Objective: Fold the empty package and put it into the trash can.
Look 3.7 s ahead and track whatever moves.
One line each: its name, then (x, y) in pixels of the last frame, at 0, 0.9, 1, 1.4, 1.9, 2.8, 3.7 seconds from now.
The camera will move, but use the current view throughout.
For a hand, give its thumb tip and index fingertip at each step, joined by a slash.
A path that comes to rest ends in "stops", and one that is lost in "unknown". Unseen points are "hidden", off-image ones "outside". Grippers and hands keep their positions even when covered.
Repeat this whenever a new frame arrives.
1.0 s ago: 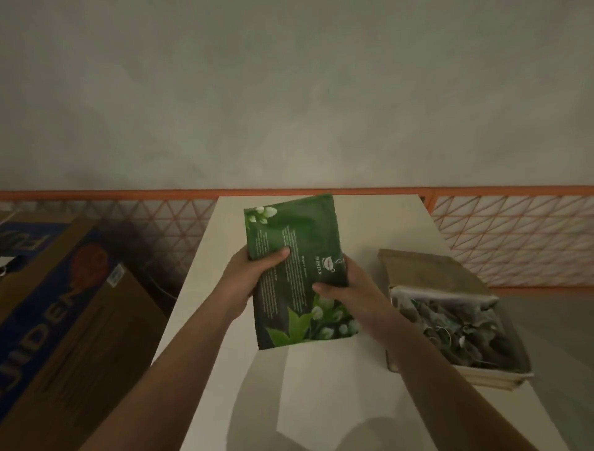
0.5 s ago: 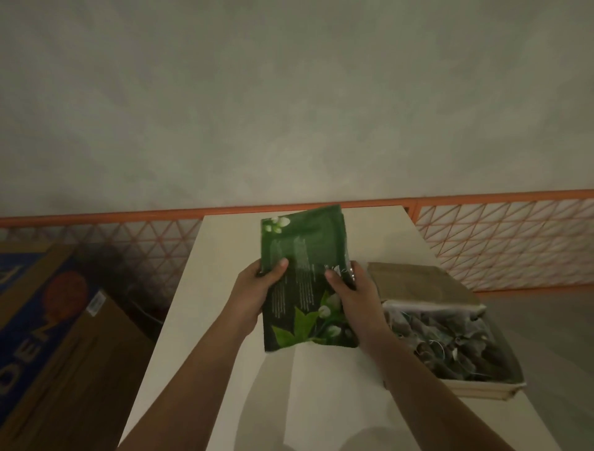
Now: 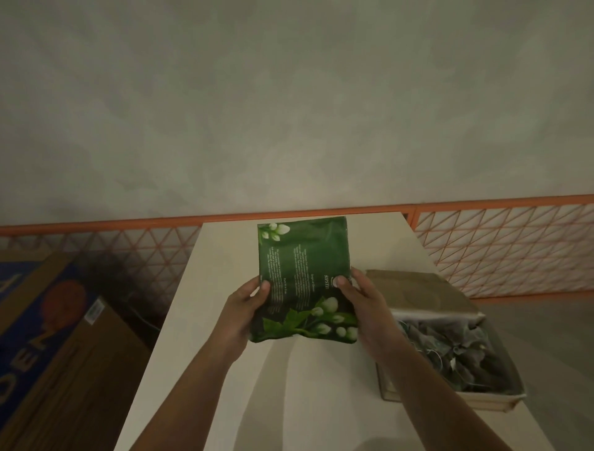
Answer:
green tea package: (304, 280) (293, 273) (296, 274) (322, 285) (384, 325) outside outside
left hand: (270, 282)/(278, 276) (269, 284)/(263, 282) (274, 289)/(264, 289) (325, 281)/(320, 270) (387, 281)/(380, 281) outside/(574, 329) (537, 374)/(554, 381)

